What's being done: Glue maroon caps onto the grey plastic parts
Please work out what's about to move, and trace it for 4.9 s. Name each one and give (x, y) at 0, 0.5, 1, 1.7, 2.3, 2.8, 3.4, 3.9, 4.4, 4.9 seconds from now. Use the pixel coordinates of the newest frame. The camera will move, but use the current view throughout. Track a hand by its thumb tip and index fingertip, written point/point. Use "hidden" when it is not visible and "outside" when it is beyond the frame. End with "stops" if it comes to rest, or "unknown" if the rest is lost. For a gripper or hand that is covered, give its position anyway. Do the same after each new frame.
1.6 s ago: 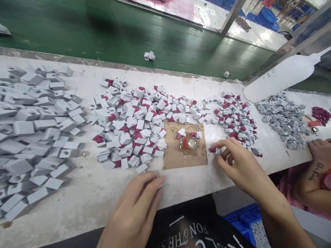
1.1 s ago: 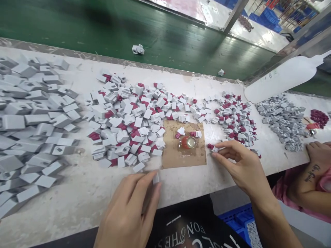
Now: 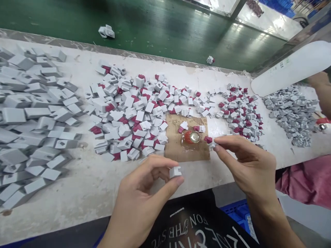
grey plastic block: (175, 172) (179, 157) (187, 150) (201, 140) hidden (132, 25) outside stops
grey part with maroon cap: (210, 142) (201, 141) (201, 141) (213, 143) (177, 14) (139, 25) outside stops
grey plastic block: hidden hidden hidden hidden hidden hidden hidden hidden (101, 131) (152, 141)
grey part with maroon cap: (210, 60) (210, 60) (210, 60) (210, 60) (210, 60) (166, 41) (218, 142) (219, 145) (214, 133) (205, 131)
left hand: (178, 173)/(177, 169) (180, 160)/(183, 153) (189, 153)/(191, 148) (202, 141)/(205, 138) (161, 74)/(165, 74) (143, 46)/(139, 43) (66, 116)/(85, 114) (77, 106)/(86, 113) (99, 127)/(91, 116) (157, 141)/(156, 134)
right hand: (216, 146)/(214, 142) (209, 145)/(202, 143) (206, 143)/(199, 142) (212, 146)/(213, 141) (178, 78)/(171, 77) (160, 39)/(159, 40) (221, 144)/(214, 141) (222, 149)/(219, 149) (216, 139)/(212, 137) (208, 143)/(203, 138)

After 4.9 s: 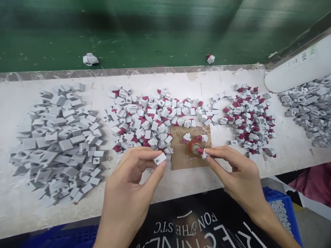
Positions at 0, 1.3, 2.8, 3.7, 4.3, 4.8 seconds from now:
grey plastic block: (160, 158) (192, 132) (88, 40) stops
grey part with maroon cap: (203, 152) (210, 126) (94, 37) stops
grey plastic block: hidden hidden hidden hidden (155, 131) (205, 138)
grey part with maroon cap: (210, 59) (210, 59) hidden (219, 136) (206, 151) (223, 138)
left hand: (163, 161)/(162, 156) (197, 137)/(195, 129) (93, 141)/(95, 134) unknown
right hand: (209, 157)/(203, 155) (209, 134)/(207, 126) (143, 56)/(143, 52) (218, 139)/(219, 138) (209, 155)/(203, 153) (223, 141)/(221, 134)

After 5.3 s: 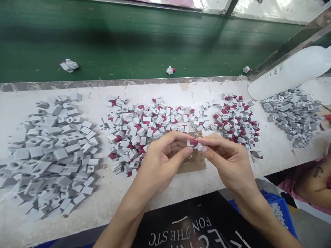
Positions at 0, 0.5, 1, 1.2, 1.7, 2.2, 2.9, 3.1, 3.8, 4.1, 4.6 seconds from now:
grey plastic block: (190, 143) (130, 72) (124, 68) (122, 66) stops
grey part with maroon cap: (197, 145) (142, 81) (155, 70) (12, 65) stops
grey plastic block: hidden hidden hidden hidden hidden hidden (186, 180) (180, 171) (192, 144) (188, 142) (152, 72)
grey part with maroon cap: (170, 70) (159, 69) (186, 114) (214, 140) (212, 154) (217, 154) (197, 159) (196, 158) (203, 144) (195, 144) (157, 72)
grey part with maroon cap: (247, 70) (247, 70) (247, 70) (247, 70) (247, 70) (247, 70) (247, 70) (247, 70) (247, 70) (247, 70) (171, 72)
left hand: (197, 146)/(197, 143) (137, 84)/(139, 82) (161, 73)/(156, 70) (117, 94)/(128, 86) (93, 114)/(81, 123) unknown
right hand: (198, 147)/(197, 142) (163, 75)/(152, 66) (190, 114)/(192, 113) (214, 142)/(213, 137) (215, 157)/(210, 153) (219, 156)/(213, 151) (203, 161)/(194, 158) (202, 160)/(192, 159) (207, 143)/(205, 139) (198, 144)/(195, 141) (171, 72)/(166, 65)

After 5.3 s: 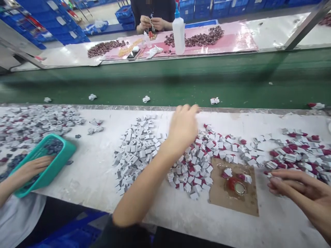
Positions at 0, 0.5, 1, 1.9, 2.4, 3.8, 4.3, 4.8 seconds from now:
grey plastic block: hidden hidden (232, 176) (235, 180) (256, 192) (257, 186) (244, 172) (210, 102)
grey part with maroon cap: (269, 175) (265, 182) (271, 185) (261, 191) (276, 190) (267, 190) (252, 175) (213, 102)
grey part with maroon cap: (315, 106) (315, 106) (315, 106) (315, 106) (315, 106) (315, 106) (315, 106) (216, 99)
left hand: (189, 119)/(200, 113) (160, 137)/(163, 135) (203, 175)/(208, 172) (214, 178)/(212, 177) (246, 194)/(253, 187) (254, 191)/(259, 187) (243, 177)/(249, 178) (207, 104)/(210, 101)
right hand: (271, 174)/(269, 176) (270, 189)/(267, 184) (270, 184)/(266, 182) (260, 194)/(255, 192) (273, 189)/(269, 187) (258, 190)/(257, 185) (251, 177)/(246, 175) (217, 100)/(213, 99)

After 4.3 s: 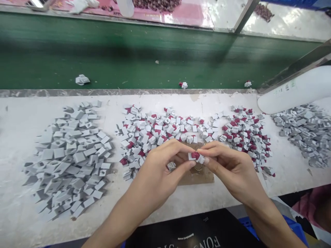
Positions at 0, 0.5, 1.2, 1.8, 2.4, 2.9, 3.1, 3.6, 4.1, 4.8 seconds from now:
grey plastic block: (191, 156) (157, 79) (131, 90) stops
grey part with maroon cap: (199, 158) (164, 80) (138, 86) stops
grey plastic block: hidden hidden hidden hidden (153, 178) (174, 189) (179, 208) (171, 197) (208, 162) (199, 154)
grey part with maroon cap: (183, 85) (174, 80) (217, 146) (215, 158) (215, 177) (211, 176) (211, 176) (211, 178) (224, 164) (208, 156)
left hand: (196, 159)/(201, 159) (164, 86)/(167, 82) (119, 115)/(126, 111) (108, 134)/(113, 130) (158, 165)/(155, 164) (172, 180)/(175, 180) (182, 206)/(183, 203) (171, 189)/(165, 189) (205, 154)/(202, 150) (201, 151)/(197, 145)
right hand: (202, 158)/(197, 157) (176, 82)/(172, 81) (218, 145)/(216, 143) (223, 162)/(217, 158) (215, 174)/(212, 166) (211, 173)/(206, 168) (211, 173)/(205, 169) (212, 174)/(204, 171) (217, 154)/(213, 148) (201, 149)/(195, 143)

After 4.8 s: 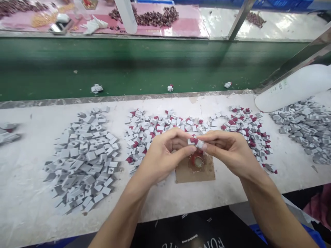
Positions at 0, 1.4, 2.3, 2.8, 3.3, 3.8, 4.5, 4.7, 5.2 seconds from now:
grey plastic block: (191, 142) (142, 90) stops
grey part with maroon cap: (198, 143) (145, 87) stops
grey plastic block: hidden hidden (148, 150) (162, 164) (188, 156) (207, 158) (168, 136) (137, 105) hidden
grey part with maroon cap: (170, 88) (207, 161) (208, 163) (208, 166) (223, 162) (218, 159) (172, 134) (139, 102) (159, 83)
grey part with maroon cap: (228, 85) (228, 85) (228, 85) (228, 85) (228, 85) (228, 85) (228, 85) (228, 85) (172, 82)
left hand: (198, 145)/(194, 141) (124, 124)/(126, 122) (149, 153)/(150, 147) (167, 163)/(159, 157) (191, 159)/(192, 151) (222, 165)/(209, 159) (177, 139)/(174, 135) (144, 107)/(140, 104) (163, 78)/(159, 77)
right hand: (197, 143)/(193, 139) (214, 167)/(212, 161) (212, 166)/(207, 161) (210, 167)/(206, 163) (224, 160)/(218, 152) (218, 157)/(211, 152) (176, 133)/(169, 123) (160, 91)/(153, 83) (175, 88)/(176, 91)

